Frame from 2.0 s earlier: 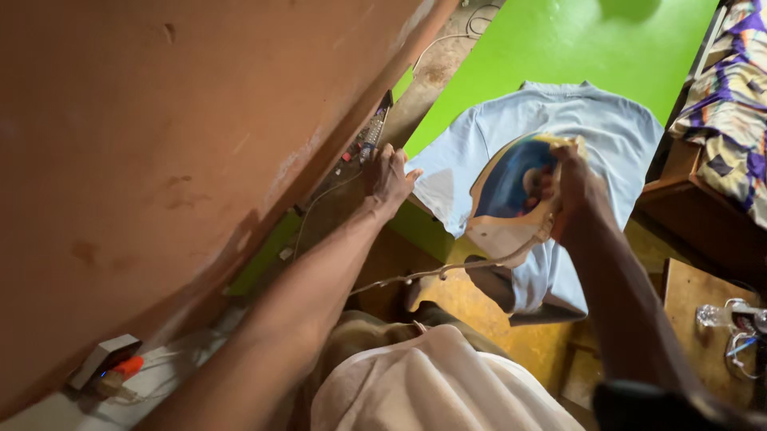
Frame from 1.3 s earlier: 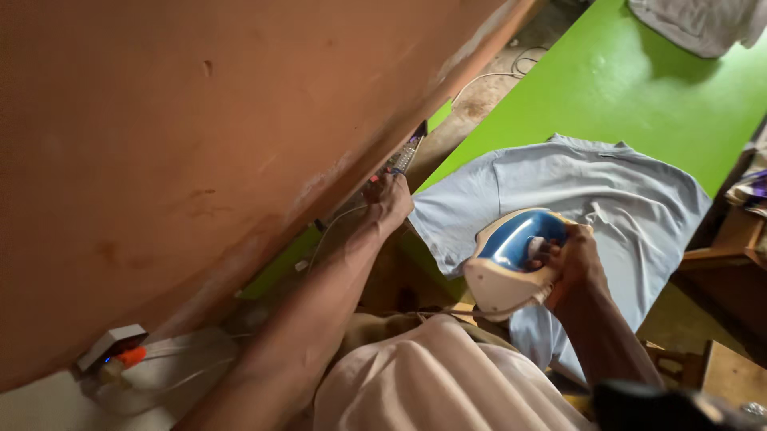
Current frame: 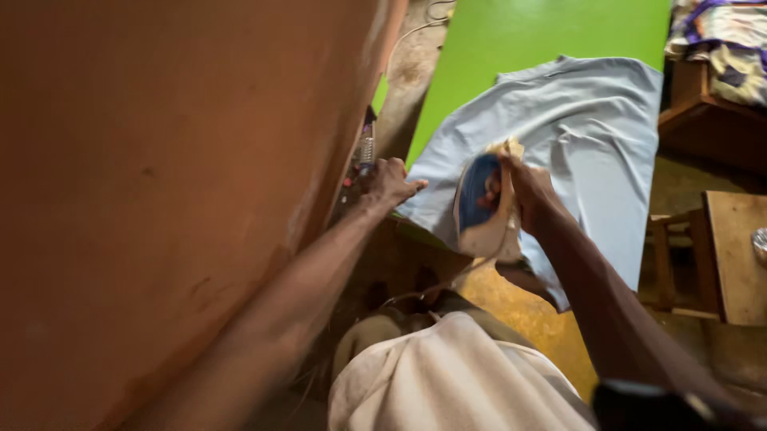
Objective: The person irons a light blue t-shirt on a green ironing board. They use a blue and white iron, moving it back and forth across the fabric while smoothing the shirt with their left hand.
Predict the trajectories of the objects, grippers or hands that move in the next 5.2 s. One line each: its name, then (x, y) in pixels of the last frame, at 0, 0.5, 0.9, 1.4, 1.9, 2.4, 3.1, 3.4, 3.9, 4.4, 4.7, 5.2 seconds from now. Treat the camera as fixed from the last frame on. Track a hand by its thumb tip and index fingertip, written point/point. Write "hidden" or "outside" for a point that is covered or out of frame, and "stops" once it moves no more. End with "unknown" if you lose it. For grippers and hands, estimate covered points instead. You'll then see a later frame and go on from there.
blue and white iron: (487, 201) (443, 202) (466, 194) (493, 154) (531, 260) (591, 278) (476, 240) (546, 199) (563, 228) (577, 256) (610, 178) (534, 131)
light blue t-shirt: (557, 165) (534, 151) (561, 163) (555, 153) (562, 176) (523, 165) (465, 182) (463, 185) (480, 184) (450, 200) (462, 188) (514, 186)
left hand: (417, 180)/(406, 177) (396, 174)/(389, 181) (415, 175)/(409, 182) (406, 181)/(402, 187) (401, 164)/(399, 170) (482, 239)/(477, 199) (413, 212)/(410, 183) (407, 206)/(404, 175) (406, 206)/(401, 175) (452, 275)/(451, 230) (450, 173)/(448, 173) (449, 140)/(444, 107)
right hand: (503, 160)/(496, 176) (443, 169)/(446, 196) (471, 159)/(470, 180) (506, 108)/(499, 132) (538, 230)/(545, 270) (636, 246)/(618, 274) (469, 216)/(484, 237) (556, 154)/(553, 184) (567, 185)/(562, 216) (578, 214)/(594, 249) (611, 174)/(634, 192) (522, 113)/(538, 135)

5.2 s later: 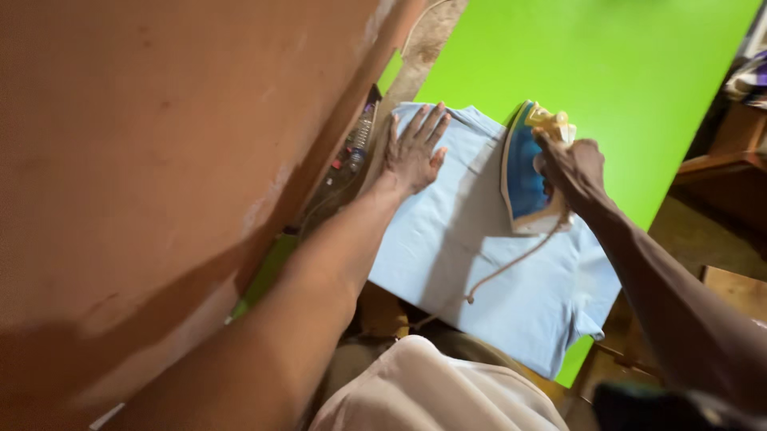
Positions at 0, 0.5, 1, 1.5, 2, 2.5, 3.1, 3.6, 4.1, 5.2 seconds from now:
blue and white iron: (533, 165) (520, 170) (502, 172) (522, 180) (553, 214) (481, 132) (536, 219) (535, 261) (498, 350) (467, 249)
light blue t-shirt: (485, 239) (485, 239) (485, 239) (485, 239) (485, 239) (485, 239) (485, 239) (455, 204) (477, 207) (500, 155)
left hand: (442, 153)/(444, 116) (428, 149)/(432, 113) (428, 151)/(428, 116) (430, 147)/(427, 110) (430, 148)/(425, 111) (416, 186)/(404, 151) (428, 205)/(434, 169) (431, 193)/(436, 155) (474, 224)/(489, 183) (422, 195)/(430, 167)
right hand: (524, 143)/(537, 169) (515, 143)/(524, 172) (498, 149)/(509, 171) (514, 160)/(535, 181) (576, 169)/(572, 190) (472, 91)/(486, 119) (539, 178)/(543, 215) (537, 225)/(545, 259) (501, 330)/(497, 368) (466, 227)/(468, 262)

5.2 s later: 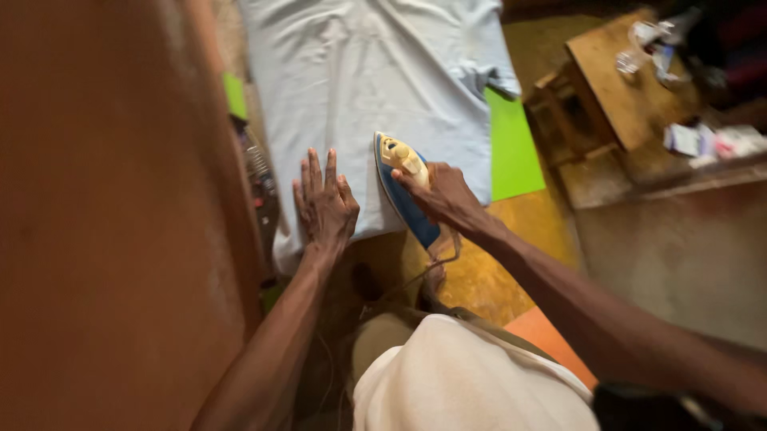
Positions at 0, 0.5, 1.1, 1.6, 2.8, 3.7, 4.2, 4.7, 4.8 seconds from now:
blue and white iron: (410, 192) (441, 215) (507, 202) (542, 214) (535, 215) (442, 215) (468, 228) (535, 203) (541, 221)
light blue t-shirt: (378, 90) (378, 90) (390, 118) (361, 125) (337, 176) (295, 219) (283, 252) (283, 252) (316, 252)
left hand: (342, 179)/(330, 151) (335, 189)/(315, 160) (326, 170)/(305, 144) (430, 253)/(408, 208) (428, 204)/(440, 162) (373, 241)/(385, 217) (384, 236)/(393, 216) (394, 263)/(401, 224) (394, 260)/(385, 221)
right hand: (394, 176)/(419, 201) (432, 198)/(458, 206) (496, 172)/(505, 191) (555, 185)/(555, 216) (541, 168)/(547, 190) (419, 196)/(452, 201) (455, 222)/(484, 223) (542, 175)/(541, 192) (543, 202)/(542, 219)

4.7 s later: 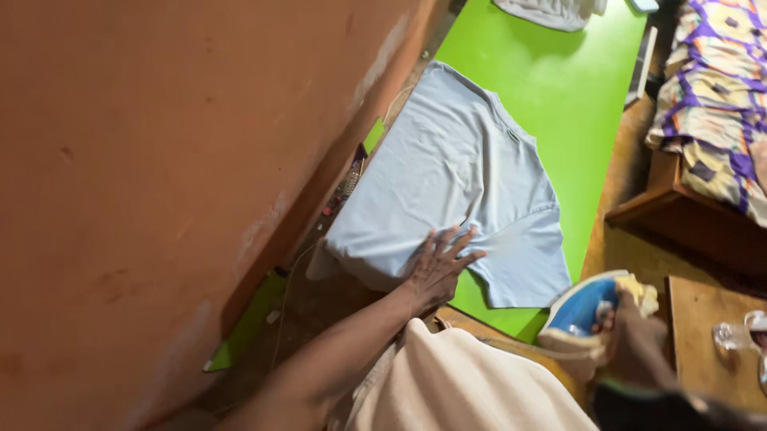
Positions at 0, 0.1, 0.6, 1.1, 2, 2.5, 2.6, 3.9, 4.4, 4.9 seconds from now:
blue and white iron: (590, 314) (591, 326) (602, 309) (544, 300) (452, 219) (479, 247) (487, 266) (563, 233) (556, 266) (449, 191)
light blue t-shirt: (441, 192) (446, 196) (423, 175) (458, 185) (467, 172) stops
left hand: (452, 276)/(478, 249) (454, 273)/(467, 239) (525, 215)/(535, 197) (449, 242)/(454, 225) (379, 197)/(370, 165) (387, 196)/(377, 161) (388, 192)/(376, 159) (445, 203)/(447, 167) (436, 201)/(439, 168) (384, 194)/(373, 167)
right hand: (609, 292)/(600, 307) (602, 310)/(593, 326) (627, 286)/(618, 308) (545, 264)/(548, 289) (449, 198)/(468, 216) (476, 221)/(493, 248) (490, 244)/(504, 269) (572, 207)/(569, 239) (569, 234)/(568, 266) (435, 184)/(454, 185)

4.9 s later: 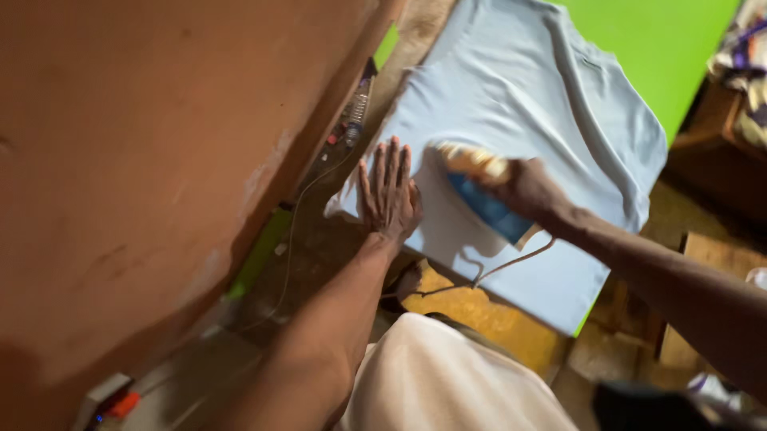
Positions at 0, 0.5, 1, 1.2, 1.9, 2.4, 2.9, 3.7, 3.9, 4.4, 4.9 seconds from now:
blue and white iron: (489, 194) (500, 178) (503, 133) (488, 257) (508, 235) (539, 124) (509, 238) (627, 366) (637, 363) (624, 318) (527, 231)
light blue t-shirt: (515, 156) (515, 156) (515, 156) (515, 156) (515, 156) (515, 156) (515, 156) (544, 161) (554, 151) (555, 160) (551, 156)
left hand: (411, 184)/(402, 148) (409, 183)/(401, 143) (416, 184)/(408, 144) (412, 184)/(406, 146) (445, 171)/(455, 137) (454, 169)/(461, 131) (465, 163)/(470, 125) (601, 260)/(620, 222) (640, 228)/(651, 183) (643, 135)/(643, 108) (462, 162)/(469, 124)
right hand: (475, 184)/(496, 186) (491, 163)/(523, 177) (509, 95)/(512, 118) (486, 249)/(513, 273) (500, 214)/(521, 235) (549, 76)/(564, 105) (497, 206)/(515, 241) (641, 348)/(624, 379) (644, 350)/(628, 382) (633, 297)/(620, 329) (525, 204)/(536, 218)

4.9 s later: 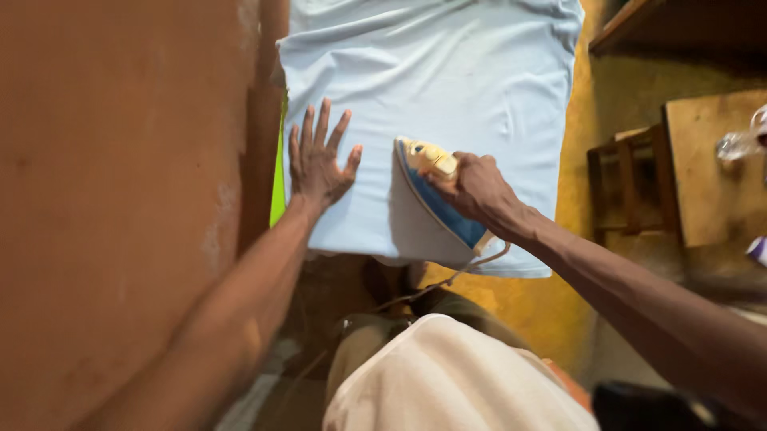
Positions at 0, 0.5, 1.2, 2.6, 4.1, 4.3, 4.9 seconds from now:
blue and white iron: (443, 194) (489, 208) (529, 138) (514, 179) (360, 213) (317, 174) (327, 186)
left hand: (358, 150)/(348, 110) (350, 140)/(338, 97) (362, 102)/(356, 62) (330, 182)/(302, 149) (295, 206)/(283, 183) (278, 231)/(262, 208) (263, 147)/(249, 127)
right hand: (426, 170)/(451, 175) (476, 190)/(493, 205) (520, 97)/(534, 130) (529, 129)/(526, 161) (332, 193)/(363, 195) (275, 164)/(311, 170) (299, 174)/(341, 181)

